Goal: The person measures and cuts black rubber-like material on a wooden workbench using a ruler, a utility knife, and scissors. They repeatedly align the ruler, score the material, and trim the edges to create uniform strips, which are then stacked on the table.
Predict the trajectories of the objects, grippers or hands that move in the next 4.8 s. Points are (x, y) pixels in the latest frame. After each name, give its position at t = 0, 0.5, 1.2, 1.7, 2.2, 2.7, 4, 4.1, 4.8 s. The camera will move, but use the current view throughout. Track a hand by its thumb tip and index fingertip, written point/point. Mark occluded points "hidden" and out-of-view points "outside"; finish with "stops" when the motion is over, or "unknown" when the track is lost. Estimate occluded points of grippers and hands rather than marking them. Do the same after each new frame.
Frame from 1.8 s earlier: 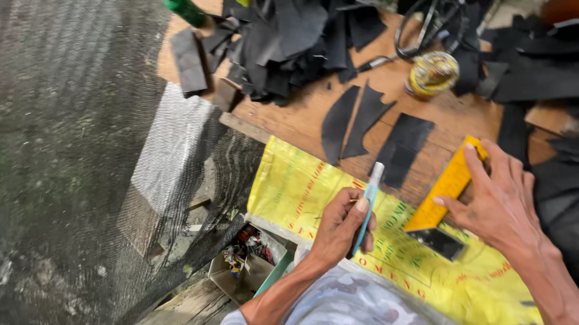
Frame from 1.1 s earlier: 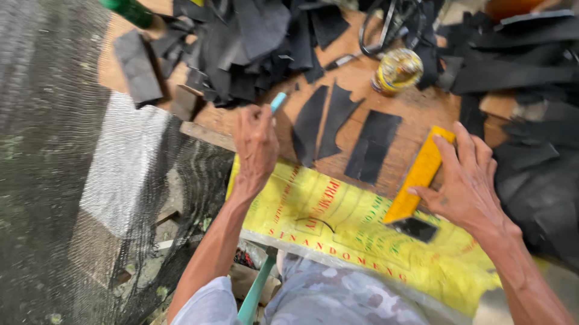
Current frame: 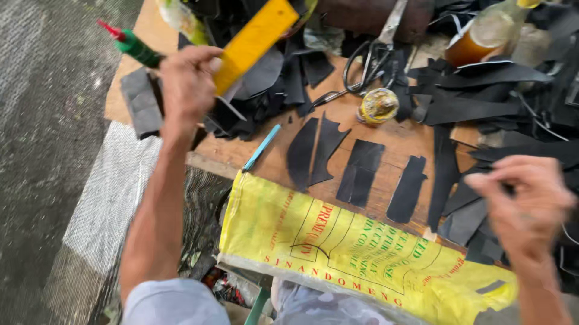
yellow try square ruler: (244, 52) (240, 50) (230, 62) stops
large black-handled scissors: (380, 50) (380, 50) (410, 36) (446, 17) (545, 193) (557, 259) (442, 228) (444, 227) (448, 226)
notched black rubber strip: (407, 190) (407, 190) (407, 190) (407, 190) (407, 190) (410, 200) (432, 127) (437, 128) (437, 130)
left hand: (213, 66)/(220, 57) (233, 56)/(233, 44) (409, 30)/(395, 21) outside (541, 161)/(510, 159) (418, 184)/(436, 158) (444, 161)/(446, 118) (447, 162)/(450, 121) (449, 164)/(454, 123)
right hand: (466, 181)/(487, 175) (461, 172)/(472, 163) (478, 169)/(456, 158) (481, 144)/(468, 124) (506, 249)/(468, 209) (491, 302)/(488, 261) (417, 243)/(426, 238) (418, 242)/(427, 238) (423, 239)/(432, 244)

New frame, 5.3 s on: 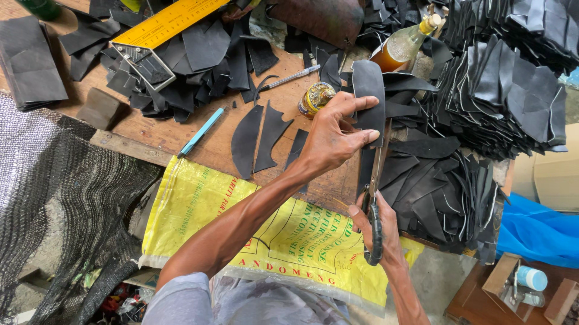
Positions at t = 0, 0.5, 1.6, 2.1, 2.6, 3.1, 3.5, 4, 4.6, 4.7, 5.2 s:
large black-handled scissors: (374, 187) (377, 187) (377, 186) (376, 189) (379, 188) (377, 191) (380, 203) (375, 211) (380, 209) (388, 188) (398, 193)
notched black rubber strip: (369, 104) (374, 103) (375, 101) (376, 106) (384, 124) (382, 128) (383, 152) (381, 158) (383, 166) (377, 159) (341, 170)
left hand: (376, 135)/(378, 101) (379, 135)/(382, 101) (381, 134)/(384, 100) (377, 135)/(384, 104) (383, 153)/(390, 107) (382, 144)/(388, 115) (379, 168)/(390, 131) (379, 164)/(388, 135) (381, 170)/(391, 142) (374, 155)/(381, 137) (327, 170)/(320, 168)
right hand: (351, 207)/(358, 210) (356, 206)/(361, 211) (361, 212)/(361, 215) (358, 212)/(359, 216) (361, 210)/(362, 212) (360, 212)/(361, 218) (362, 211)/(362, 208) (360, 212)/(358, 216) (362, 207)/(362, 208) (377, 199)/(372, 209) (379, 211)/(398, 220)

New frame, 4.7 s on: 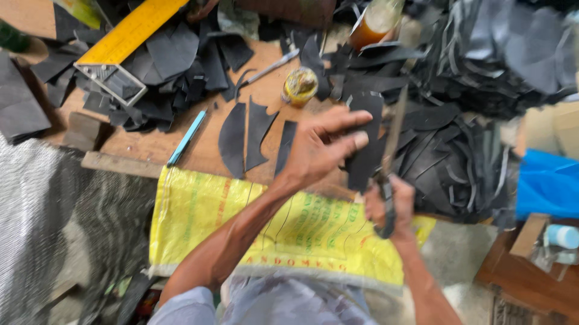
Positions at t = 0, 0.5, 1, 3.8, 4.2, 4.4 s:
large black-handled scissors: (386, 167) (402, 169) (397, 171) (240, 55) stops
notched black rubber strip: (364, 140) (333, 156) (337, 178) (337, 163) (335, 169) (335, 169)
thin rubber trimming: hidden (346, 130) (356, 125) (247, 240) stops
left hand: (360, 136)/(364, 117) (319, 158)/(312, 157) (340, 133)/(335, 136) unknown
right hand: (375, 180)/(372, 190) (379, 192)/(400, 198) (376, 193)/(394, 197) (336, 190)/(344, 155) (340, 196)/(345, 156) (353, 187)/(344, 157)

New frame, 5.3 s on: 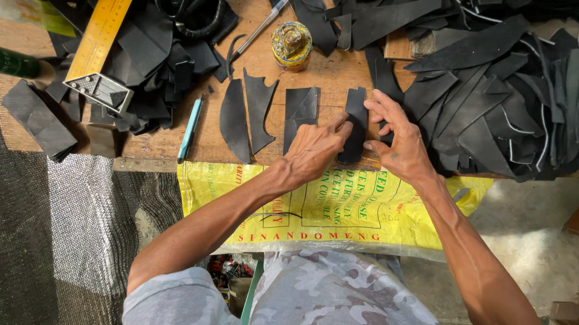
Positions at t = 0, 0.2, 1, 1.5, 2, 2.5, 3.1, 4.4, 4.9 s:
left hand: (328, 144)/(342, 126) (325, 148)/(342, 126) (335, 149)/(339, 132) (345, 148)/(349, 128) (335, 157)/(339, 146) (347, 147)/(343, 147) (333, 170)/(338, 161) (342, 155)/(347, 125) (343, 155)/(348, 112)
right hand: (366, 146)/(375, 91) (366, 142)/(370, 95) (367, 144)/(365, 103) (377, 141)/(358, 112) (385, 127)/(357, 113) (387, 127)/(357, 112) (383, 123)/(358, 113) (365, 141)/(363, 100) (361, 146)/(358, 89)

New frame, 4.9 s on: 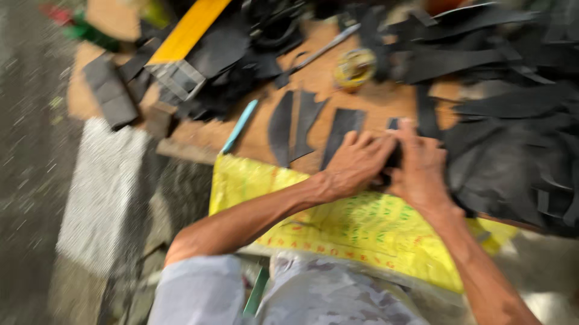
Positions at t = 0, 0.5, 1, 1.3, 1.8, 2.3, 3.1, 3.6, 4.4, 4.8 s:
broad curved black rubber scrap: hidden hidden hidden hidden hidden hidden (544, 173) outside hidden hidden
left hand: (377, 179)/(391, 140) (309, 154)/(304, 161) (258, 145)/(254, 142) (264, 150)/(257, 138) (282, 163)/(271, 129) (263, 151)/(257, 124) (396, 180)/(401, 167) (396, 176)/(406, 165) (402, 208)/(408, 199) (396, 223)/(405, 206)
right hand: (396, 174)/(406, 121) (567, 119)/outside (488, 141)/(498, 140) (389, 157)/(392, 147) (313, 159)/(311, 154) (576, 147)/(578, 151) (542, 192)/(554, 180) outside (508, 134)/(538, 114) (441, 144)/(448, 130)

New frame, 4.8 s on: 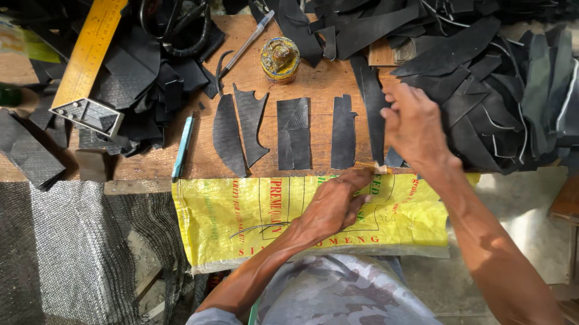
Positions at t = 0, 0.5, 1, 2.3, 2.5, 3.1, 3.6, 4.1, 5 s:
light blue utility knife: (182, 147) (182, 147) (182, 147) (182, 147) (182, 147) (182, 147) (182, 147) (182, 147) (189, 134)
wide rectangular black rubber piece: (293, 134) (293, 134) (293, 134) (293, 134) (294, 129) (281, 128) stops
long tapered black rubber strip: (375, 110) (375, 115) (347, 117) (383, 129) (375, 134) (367, 117) (327, 125) (319, 125) (315, 122)
left hand: (365, 198)/(370, 179) (337, 176)/(338, 159) (297, 165)/(295, 155) (304, 143)/(277, 120) (315, 137)/(292, 110) (299, 138)/(280, 122) (324, 125)/(321, 115) (316, 125)/(307, 116) (190, 143)/(180, 134)
right hand: (389, 108)/(391, 92) (382, 112)/(384, 90) (360, 107)/(357, 96) (400, 113)/(392, 97) (393, 122)/(388, 105) (385, 120)/(390, 100) (356, 156)/(366, 138) (339, 150)/(337, 130) (346, 141)/(346, 125)

